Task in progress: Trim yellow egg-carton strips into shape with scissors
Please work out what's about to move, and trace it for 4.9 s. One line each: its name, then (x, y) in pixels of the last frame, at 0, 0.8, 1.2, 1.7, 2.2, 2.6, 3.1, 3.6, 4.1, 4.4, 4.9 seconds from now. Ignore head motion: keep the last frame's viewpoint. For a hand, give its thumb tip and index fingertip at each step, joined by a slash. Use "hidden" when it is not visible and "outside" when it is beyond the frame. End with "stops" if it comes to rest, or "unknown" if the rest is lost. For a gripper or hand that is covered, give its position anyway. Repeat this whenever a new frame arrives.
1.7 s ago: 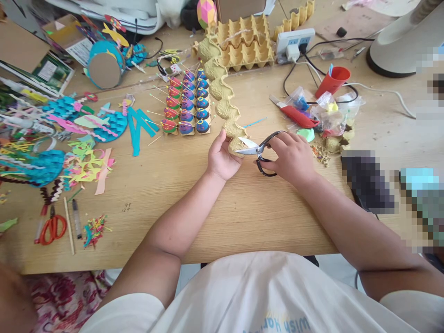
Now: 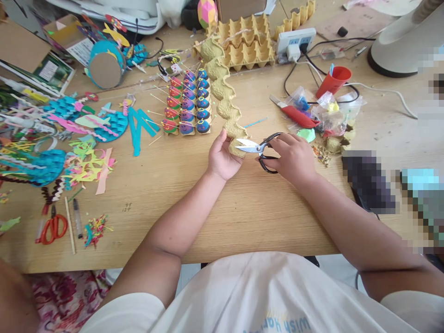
black-handled scissors: (262, 149) (259, 152) (259, 152) (259, 151) (260, 152) (260, 151) (260, 153) (260, 153) (262, 149) (263, 150) (268, 141)
right hand: (258, 153)/(265, 147) (256, 155)/(264, 150) (257, 155)/(264, 150) (257, 155)/(265, 149) (257, 155)/(264, 148) (257, 155)/(265, 149) (258, 162)/(261, 148) (258, 160)/(263, 148) (258, 154)/(268, 150) (258, 152)/(270, 155) (259, 153)/(267, 140)

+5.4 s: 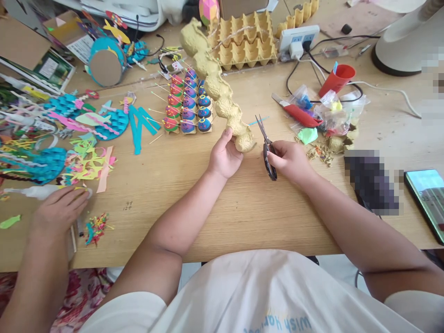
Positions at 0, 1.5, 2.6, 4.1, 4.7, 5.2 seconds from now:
yellow egg-carton strip: (218, 89) (226, 86) (223, 88) (222, 91) (227, 90) (248, 83)
black-handled scissors: (267, 146) (262, 152) (264, 150) (263, 148) (271, 143) (281, 136)
left hand: (227, 125)/(236, 116) (228, 128)/(240, 117) (228, 127)/(241, 118) (227, 127)/(242, 120) (230, 128)/(243, 127) (250, 137)/(253, 135)
right hand: (258, 153)/(275, 160) (252, 162)/(272, 163) (252, 158)/(271, 160) (254, 156)/(270, 158) (257, 148)/(275, 153) (263, 149)/(265, 146)

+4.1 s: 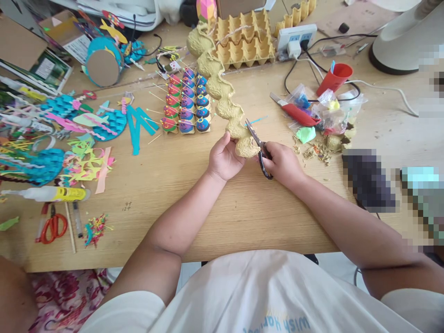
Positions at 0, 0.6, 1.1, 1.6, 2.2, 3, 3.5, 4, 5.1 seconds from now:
yellow egg-carton strip: (219, 91) (225, 89) (245, 82) (247, 81) (238, 89) (255, 102) (255, 105) (256, 107) (259, 107)
black-handled scissors: (261, 147) (269, 142) (279, 135) (281, 135) (268, 145) (264, 148) (264, 149) (265, 148) (263, 152)
left hand: (225, 126)/(240, 119) (228, 127)/(241, 127) (248, 136)/(251, 134) (250, 137)/(250, 133) (224, 124)/(240, 129) (227, 124)/(245, 138) (227, 123)/(243, 140) (227, 124)/(246, 137) (231, 129)/(242, 134)
right hand: (252, 155)/(269, 157) (255, 147)/(273, 153) (261, 148)/(263, 146) (261, 144)/(267, 150) (255, 155)/(263, 142) (260, 150)/(267, 139) (260, 152)/(270, 145) (261, 151)/(272, 148) (261, 153)/(267, 150)

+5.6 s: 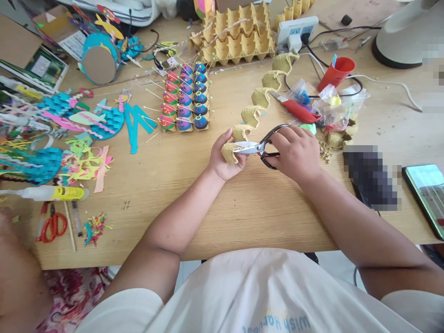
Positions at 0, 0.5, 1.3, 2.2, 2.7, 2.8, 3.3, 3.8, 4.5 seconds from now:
yellow egg-carton strip: (258, 105) (257, 105) (253, 104) (242, 82) (210, 74) (207, 73) (205, 71) (203, 69) (190, 68)
black-handled scissors: (262, 148) (261, 149) (262, 149) (276, 133) (266, 146) (263, 148) (260, 152) stops
left hand: (232, 128)/(242, 128) (231, 129)/(241, 126) (228, 128)/(239, 125) (229, 126)/(239, 125) (224, 123)/(224, 117) (226, 125)/(226, 122) (231, 134)/(229, 130) (233, 135)/(228, 131) (226, 130)/(222, 118)
right hand: (262, 148)/(268, 145) (261, 149)/(269, 149) (253, 154)/(268, 150) (260, 139)/(267, 138) (256, 142)/(264, 162) (254, 143)/(262, 165) (249, 143)/(261, 168) (252, 143)/(261, 168) (246, 154)/(266, 168)

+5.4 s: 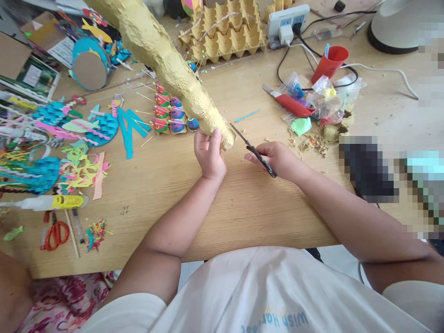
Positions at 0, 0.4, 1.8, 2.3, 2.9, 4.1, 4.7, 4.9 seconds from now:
yellow egg-carton strip: (173, 68) (216, 74) (227, 81) (227, 80) (226, 82) (228, 84) (226, 79) (225, 80)
black-handled scissors: (253, 150) (266, 134) (258, 139) (257, 138) (258, 136) (265, 133) (266, 130) (258, 133)
left hand: (218, 128)/(215, 121) (224, 128)/(233, 128) (224, 125)/(238, 121) (221, 123)/(236, 118) (222, 124)/(234, 118) (225, 126)/(236, 129) (223, 126)/(233, 128) (222, 126)/(232, 125)
right hand: (238, 155)/(264, 164) (249, 136)/(261, 145) (251, 149)/(262, 136) (253, 145)/(263, 139) (259, 140)/(264, 137) (264, 137)/(270, 140) (256, 141)/(265, 135) (256, 149)/(260, 136)

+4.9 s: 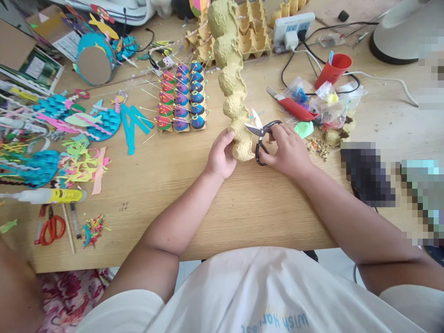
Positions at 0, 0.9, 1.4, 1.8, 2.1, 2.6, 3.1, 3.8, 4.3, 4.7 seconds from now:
black-handled scissors: (262, 134) (262, 137) (267, 134) (285, 124) (287, 117) (259, 142) (258, 142) (257, 143) (261, 140) (274, 132)
right hand: (259, 150)/(264, 138) (258, 142)/(268, 138) (263, 138)/(271, 141) (299, 112)/(269, 142) (279, 123)/(267, 132) (256, 155)/(261, 143) (253, 153)/(262, 145) (249, 152)/(261, 147) (256, 146)/(265, 149) (260, 141)/(267, 137)

